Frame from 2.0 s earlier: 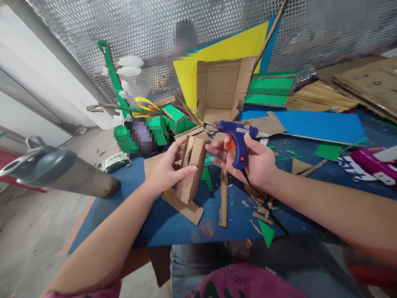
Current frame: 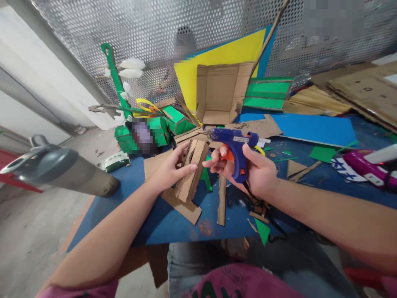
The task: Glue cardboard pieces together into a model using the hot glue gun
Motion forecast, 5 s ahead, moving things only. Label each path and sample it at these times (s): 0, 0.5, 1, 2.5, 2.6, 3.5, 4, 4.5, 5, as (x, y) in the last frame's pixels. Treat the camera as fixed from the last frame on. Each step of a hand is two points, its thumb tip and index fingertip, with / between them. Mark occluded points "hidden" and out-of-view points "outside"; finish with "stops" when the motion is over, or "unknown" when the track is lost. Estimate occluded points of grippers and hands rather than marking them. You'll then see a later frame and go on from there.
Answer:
blue hot glue gun: (236, 144) (232, 141) (231, 141) (224, 151) stops
folded brown cardboard model piece: (191, 170) (190, 170) (190, 168) (179, 162) (179, 162) (188, 155) (191, 158) stops
left hand: (197, 166)/(193, 142) (196, 168)/(192, 142) (195, 166)/(191, 142) (179, 146)/(186, 147) (177, 145)/(185, 145) (181, 148)/(183, 139) (184, 150)/(185, 143) (185, 151)/(182, 145) (186, 155)/(177, 132)
right hand: (245, 139)/(226, 151) (237, 141)/(222, 147) (235, 141)/(222, 147) (223, 162)/(211, 159) (222, 163)/(211, 160) (219, 164)/(211, 162) (216, 159)/(208, 158) stops

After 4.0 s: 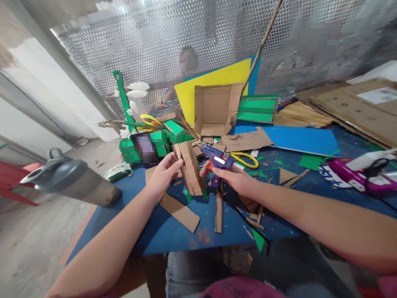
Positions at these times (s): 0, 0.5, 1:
left hand: (183, 161)/(184, 154) (184, 161)/(181, 155) (185, 165)/(177, 144)

